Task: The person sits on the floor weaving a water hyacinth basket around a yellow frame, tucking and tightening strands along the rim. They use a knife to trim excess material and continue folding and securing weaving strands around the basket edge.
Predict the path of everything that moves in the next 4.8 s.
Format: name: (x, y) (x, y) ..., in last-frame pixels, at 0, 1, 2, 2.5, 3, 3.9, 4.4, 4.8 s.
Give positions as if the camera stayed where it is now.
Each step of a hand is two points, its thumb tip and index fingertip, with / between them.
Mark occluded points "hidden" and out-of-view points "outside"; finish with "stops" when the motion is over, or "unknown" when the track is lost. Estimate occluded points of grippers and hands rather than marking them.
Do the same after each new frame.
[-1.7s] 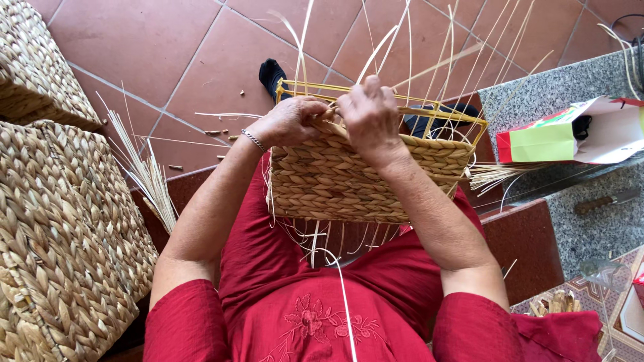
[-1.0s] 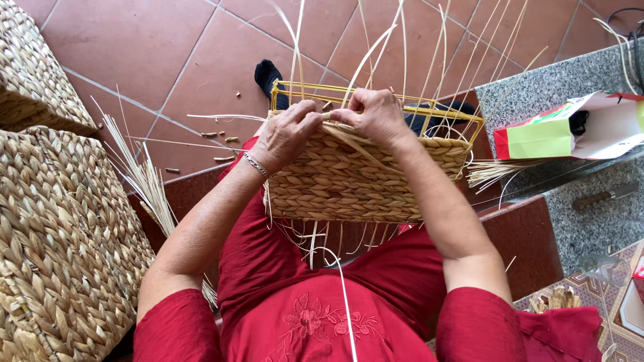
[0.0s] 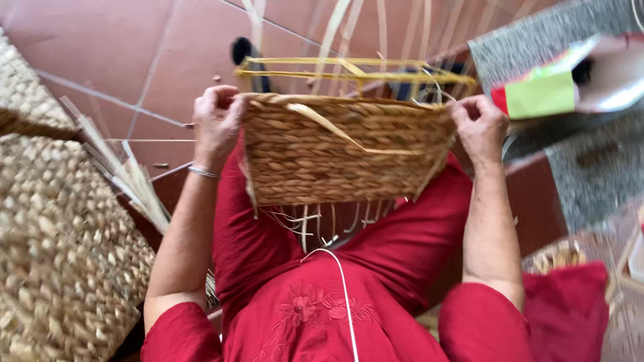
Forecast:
woven water hyacinth basket on yellow frame: (347, 141) (331, 135) (361, 140) (353, 140) (357, 143) (354, 139) (347, 140) (339, 136)
rusty brown-handled scissors: (502, 253) (502, 253) (538, 243) (415, 144) (388, 133) (480, 154) (495, 224) (385, 170)
left hand: (242, 97)/(233, 92) (249, 95)/(252, 104) (335, 137)/(338, 123) (351, 113)/(358, 107) (355, 117)/(357, 115) (206, 92)/(207, 93) (229, 114)/(233, 108) (233, 114)/(236, 121)
right hand: (452, 102)/(459, 105) (484, 250)/(489, 253) (533, 244)/(541, 232) (397, 166)/(420, 127) (382, 152)/(385, 116) (456, 155)/(481, 137) (490, 214)/(499, 214) (394, 175)/(371, 161)

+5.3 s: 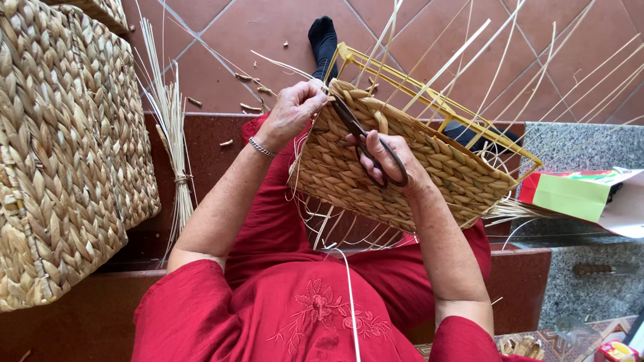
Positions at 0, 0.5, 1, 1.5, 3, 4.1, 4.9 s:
woven water hyacinth basket on yellow frame: (402, 156) (403, 155) (398, 153) (412, 165) (426, 171) stops
rusty brown-handled scissors: (364, 139) (359, 137) (425, 197) (493, 311) (472, 307) stops
left hand: (324, 96)/(322, 103) (320, 95)/(320, 100) (313, 97)/(300, 93) (341, 102)/(341, 95) (399, 103)/(414, 81) (423, 117)/(421, 109) (417, 104)/(426, 75)
right hand: (373, 132)/(350, 141) (363, 134)/(345, 140) (443, 204)/(409, 180) (506, 296)/(496, 296) (463, 151)/(474, 156) (460, 135)/(464, 133) (425, 143)/(443, 140)

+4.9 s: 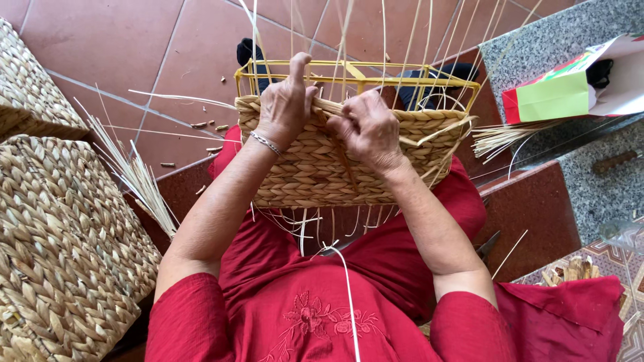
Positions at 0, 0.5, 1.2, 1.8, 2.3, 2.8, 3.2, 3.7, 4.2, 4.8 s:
long dried water hyacinth strand: hidden hidden hidden hidden hidden (618, 271) (617, 271) (557, 226) (480, 179) (437, 217)
left hand: (314, 87)/(303, 58) (319, 97)/(330, 91) (335, 124)/(329, 105) (326, 109)/(324, 103) (333, 85)/(333, 84) (343, 102)/(341, 92) (332, 99)/(327, 95) (335, 100)/(336, 89) (328, 102)/(328, 82) (394, 145)/(397, 146)
right hand: (330, 120)/(348, 110) (348, 112)/(349, 108) (342, 104)/(342, 100) (337, 98)/(350, 101) (446, 127)/(454, 135) (600, 268)/(601, 263) (597, 266)/(604, 266) (542, 184)/(543, 178) (415, 118)/(410, 105) (422, 174)/(412, 156)

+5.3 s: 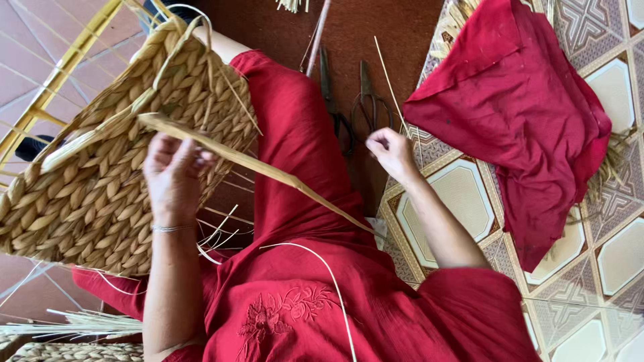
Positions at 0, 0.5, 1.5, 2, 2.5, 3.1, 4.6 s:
black-handled scissors: (332, 106) (331, 98) (267, 160) (208, 199) (222, 199) (219, 205) (328, 142)
long dried water hyacinth strand: (262, 169) (291, 171) (246, 199) (230, 214) (236, 219) (238, 234) (227, 206)
left hand: (184, 141)/(181, 135) (236, 143)/(235, 137) (175, 179)/(179, 167) (151, 200)/(162, 195) (154, 194)/(161, 189) (141, 204)/(152, 201) (114, 212)/(119, 217)
right hand: (367, 142)/(368, 140) (345, 119)/(340, 107) (265, 191)/(263, 149) (219, 241)/(197, 178) (225, 231)/(208, 177) (218, 238)/(206, 182) (302, 135)/(294, 127)

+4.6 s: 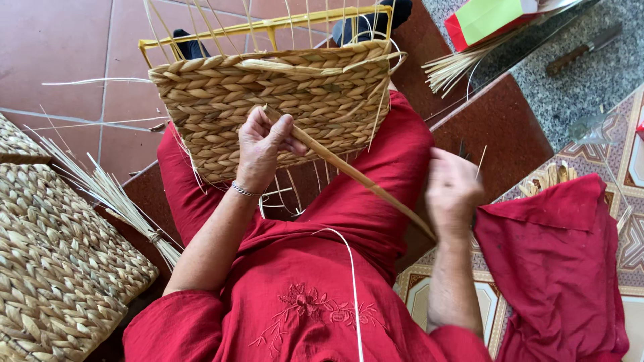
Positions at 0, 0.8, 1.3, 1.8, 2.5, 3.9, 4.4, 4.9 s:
long dried water hyacinth strand: (352, 173) (321, 153) (312, 164) (341, 160) (342, 163) (358, 170) (345, 154) (347, 103)
left hand: (284, 118)/(279, 125) (262, 144)/(263, 129) (264, 154)/(269, 137) (280, 162)/(282, 162) (288, 176)/(283, 168) (297, 172)/(294, 164) (264, 164)/(268, 153) (285, 153)/(288, 154)
right hand: (437, 165)/(437, 156) (338, 163)/(329, 152) (323, 172)/(315, 170) (320, 156)/(313, 144) (312, 161)/(308, 152) (300, 167)/(306, 173) (315, 153)/(320, 154) (331, 137)/(330, 134)

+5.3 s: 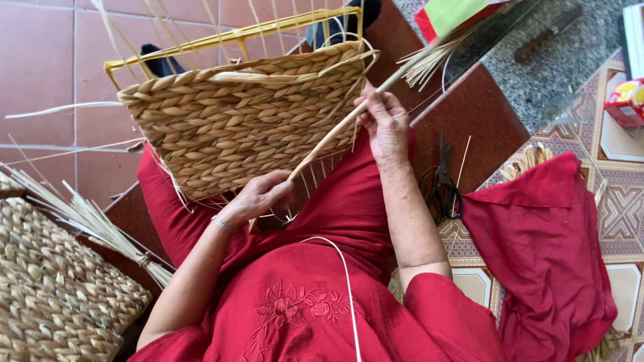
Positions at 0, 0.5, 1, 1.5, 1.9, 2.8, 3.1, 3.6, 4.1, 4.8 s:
woven water hyacinth basket on yellow frame: (247, 113) (247, 113) (247, 113) (247, 113) (247, 113) (244, 100) (245, 98) (246, 98) (250, 104) (245, 104)
long dried water hyacinth strand: (362, 107) (368, 98) (390, 100) (399, 118) (360, 101) (281, 63) (293, 61) (282, 47) (279, 72) (293, 61)
left hand: (288, 184)/(295, 179) (375, 92)/(374, 116) (360, 139)/(360, 157) (332, 176)/(336, 186) (292, 148)/(288, 145) (197, 70)/(185, 52) (196, 65)/(192, 63) (201, 83)/(197, 82) (203, 54)/(192, 38) (206, 54)/(212, 44)
right hand: (374, 95)/(367, 93) (397, 54)/(379, 66) (451, 20)/(435, 25) (482, 42)/(463, 48) (421, 84)/(425, 103) (249, 74)/(245, 59) (225, 55)/(231, 52) (205, 58)/(214, 53) (257, 61)/(266, 59) (267, 68)/(272, 64)

